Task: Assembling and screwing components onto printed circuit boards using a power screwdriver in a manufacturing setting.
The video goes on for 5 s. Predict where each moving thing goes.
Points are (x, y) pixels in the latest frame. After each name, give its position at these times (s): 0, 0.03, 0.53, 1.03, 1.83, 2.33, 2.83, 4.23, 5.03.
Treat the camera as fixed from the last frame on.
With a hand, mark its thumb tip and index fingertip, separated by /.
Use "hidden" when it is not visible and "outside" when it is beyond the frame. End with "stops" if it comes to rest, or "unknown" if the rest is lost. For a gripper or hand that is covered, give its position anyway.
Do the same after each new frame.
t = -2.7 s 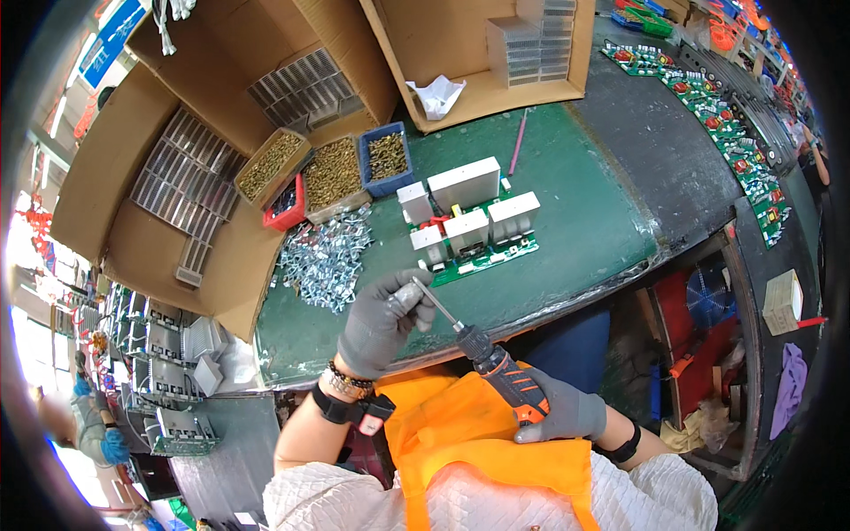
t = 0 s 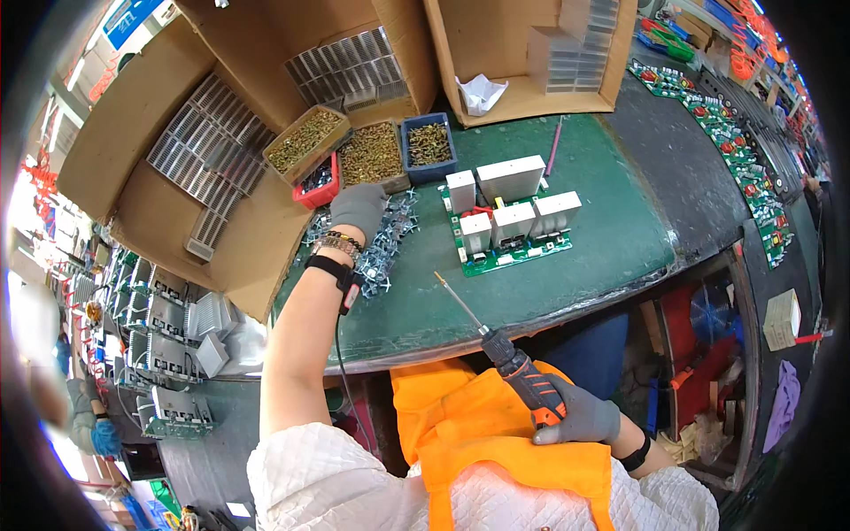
orange and black power screwdriver: (523, 378) (524, 378) (520, 369) (533, 373) (530, 357) (520, 364) (512, 361) (540, 369) (528, 386)
small brass screw: (438, 276) (438, 274) (428, 249) (456, 258) hidden hidden hidden hidden hidden
left hand: (375, 202)/(378, 199) (376, 203)/(376, 200) (417, 237)/(434, 237) (448, 252)/(455, 242) (468, 253)/(478, 203) (462, 249)/(473, 205) (463, 250)/(472, 206) (454, 230)/(460, 227) (445, 287)/(451, 290)
right hand: (534, 442)/(530, 385) (534, 441)/(530, 385) (522, 434)/(523, 373) (531, 431)/(532, 380) (531, 405)/(522, 364) (519, 414)/(513, 389) (512, 409)/(497, 385) (542, 432)/(539, 374) (537, 444)/(532, 391)

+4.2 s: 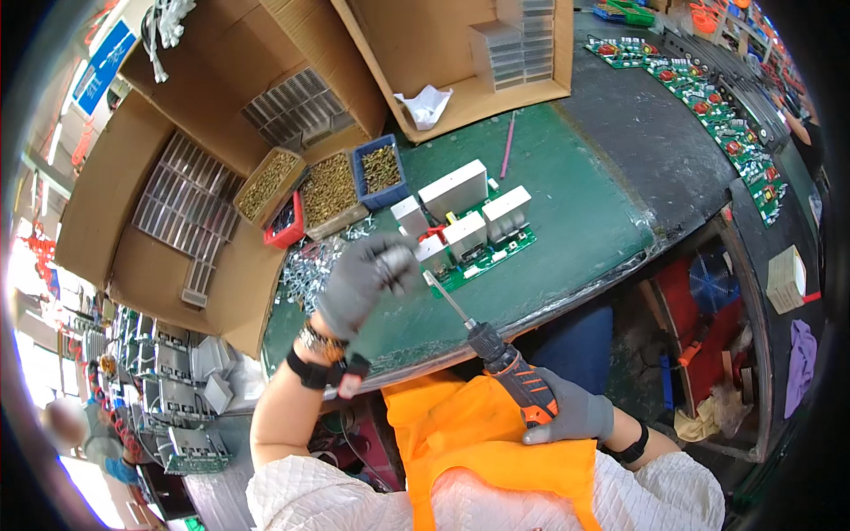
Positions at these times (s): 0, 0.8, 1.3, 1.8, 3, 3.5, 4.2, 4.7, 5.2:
orange and black power screwdriver: (515, 377) (507, 394) (520, 376) (518, 376) (574, 330) (573, 338) (563, 345) (562, 347) (558, 365)
small brass screw: hidden (411, 318) (429, 279) (421, 277) hidden hidden hidden hidden hidden
left hand: (402, 255)/(411, 249) (405, 309)/(414, 311) (355, 252)/(351, 247) (382, 262)/(377, 260) (497, 240)/(498, 223) (490, 247)/(501, 222) (489, 252)/(503, 224) (398, 172)/(397, 150) (382, 184)/(376, 179)
right hand: (522, 440)/(517, 380) (520, 451)/(515, 397) (531, 440)/(524, 389) (532, 438)/(523, 383) (580, 377)/(570, 342) (574, 386)/(570, 340) (566, 390)/(558, 359) (566, 396)/(556, 361) (562, 414)/(554, 371)

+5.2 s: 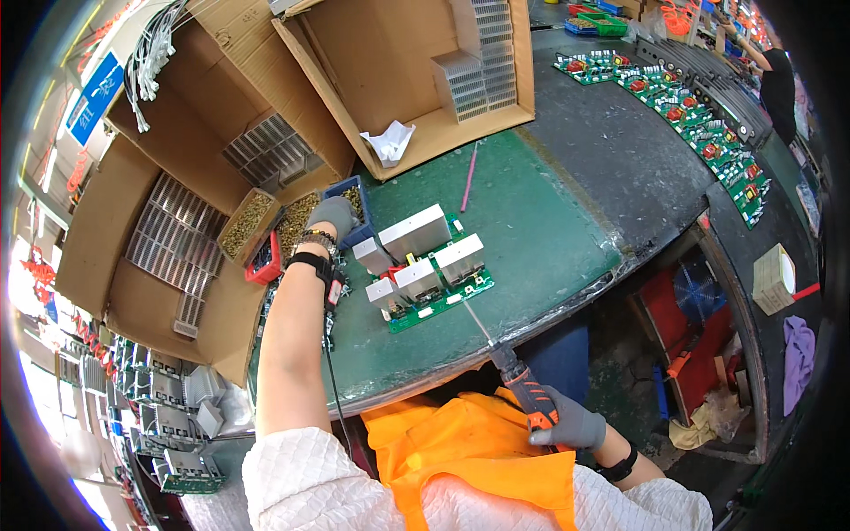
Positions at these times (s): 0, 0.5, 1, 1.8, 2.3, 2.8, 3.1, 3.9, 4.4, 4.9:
orange and black power screwdriver: (526, 390) (515, 389) (503, 386) (520, 385) (524, 378) (520, 380) (514, 379) (526, 377) (526, 375) (540, 386)
left hand: (354, 221)/(349, 216) (354, 194)/(353, 191) (394, 257)/(409, 272) (437, 280)/(430, 250) (446, 290)/(438, 236) (449, 284)/(439, 240) (448, 283)/(438, 242) (466, 284)/(446, 241) (467, 286)/(449, 244) (452, 262)/(440, 232)
right hand: (529, 438)/(524, 395) (522, 447)/(513, 390) (508, 454)/(505, 386) (518, 448)/(520, 391) (521, 429)/(524, 394) (514, 424)/(517, 390) (509, 423)/(512, 384) (517, 422)/(519, 390) (522, 419)/(518, 386) (541, 433)/(531, 393)

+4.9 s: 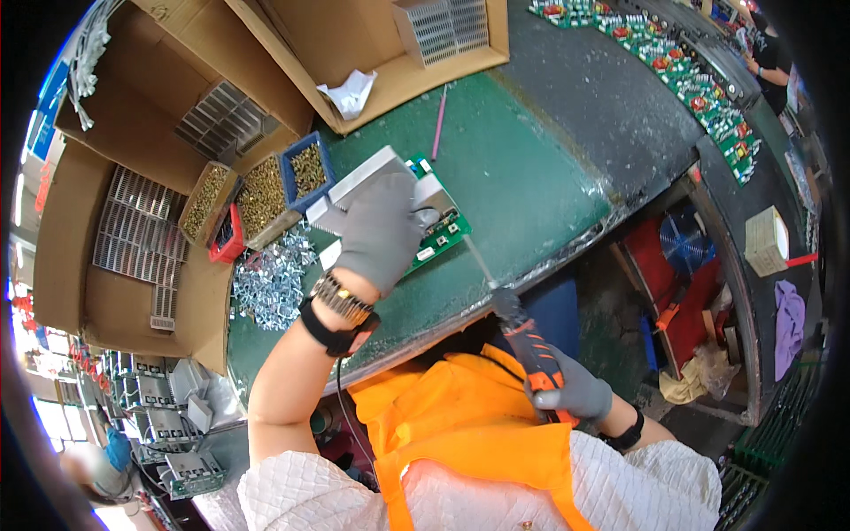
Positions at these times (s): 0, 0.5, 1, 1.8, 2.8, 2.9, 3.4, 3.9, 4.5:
orange and black power screwdriver: (531, 349) (541, 198) (519, 163) stops
green circuit board with heat sinks: (396, 212) (351, 258) (358, 252) (360, 244) stops
black and white sensor wires: hidden hidden hidden hidden (527, 229) (544, 230) (661, 251) (666, 285) (672, 287)
left hand: (425, 217)/(410, 185) (314, 271)/(330, 247) (363, 293)/(360, 283) (313, 382)/(310, 372) (512, 169)/(551, 178) (527, 151)/(558, 155) (665, 276)/(666, 289) (673, 277)/(669, 298) (677, 258)/(679, 288)
right hand: (535, 400)/(521, 355) (545, 231)/(554, 188) (427, 63)/(428, 53) unknown

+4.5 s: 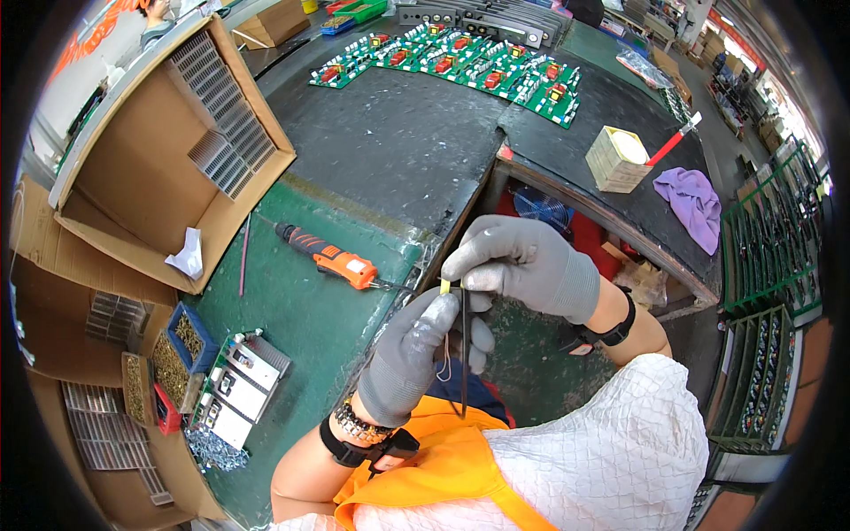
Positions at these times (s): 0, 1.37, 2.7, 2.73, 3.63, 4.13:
black and white sensor wires: (458, 319) (474, 291) (479, 299) (479, 299) (501, 290) (505, 292)
red-handled brush: (669, 145) (669, 145) (679, 135) (684, 134) (641, 213) (648, 209)
left hand: (445, 295)/(480, 306) (472, 300)/(480, 300) (483, 291)/(480, 299) (481, 290)/(478, 298) (508, 288)/(506, 295) (514, 292)/(511, 298)
right hand: (471, 280)/(453, 272) (483, 277)/(493, 268) (674, 145)/(674, 128) (684, 141)/(683, 122) (586, 214)/(577, 249) (595, 215)/(590, 251)

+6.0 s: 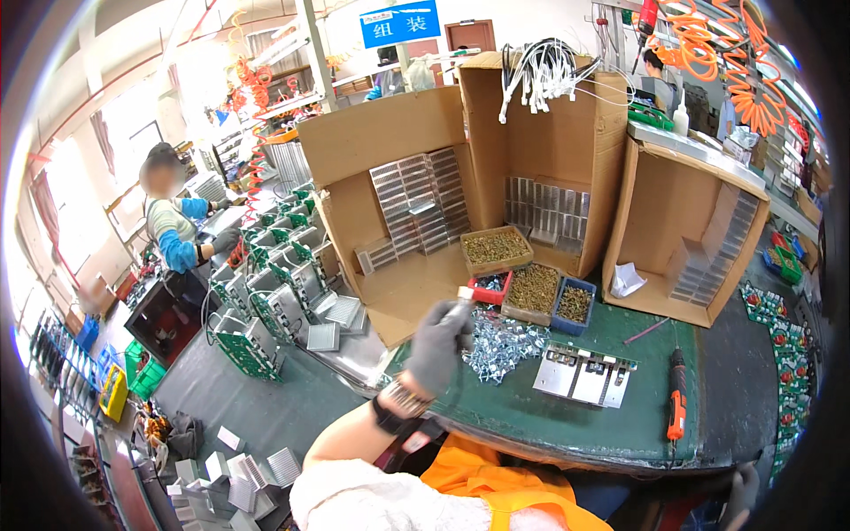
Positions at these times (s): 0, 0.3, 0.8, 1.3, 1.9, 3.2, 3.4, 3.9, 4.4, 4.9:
orange and black power screwdriver: (677, 394) (677, 394) (663, 398) (691, 416) (768, 393) (719, 391) (715, 388) (722, 397) (734, 404) (733, 388)
black and white sensor wires: (462, 303) (533, 316) (548, 321) (509, 340) stops
small brass screw: hidden hidden hidden hidden hidden hidden hidden (601, 399) (620, 404) (620, 385)
left hand: (462, 306)/(466, 312) (528, 286)/(532, 294) (552, 280)/(550, 282) (489, 263)/(489, 256) (534, 281)/(533, 275) (561, 433)/(561, 429) (565, 433)/(565, 430) (555, 401)/(570, 337) (496, 269)/(495, 249) (488, 288)/(483, 286)

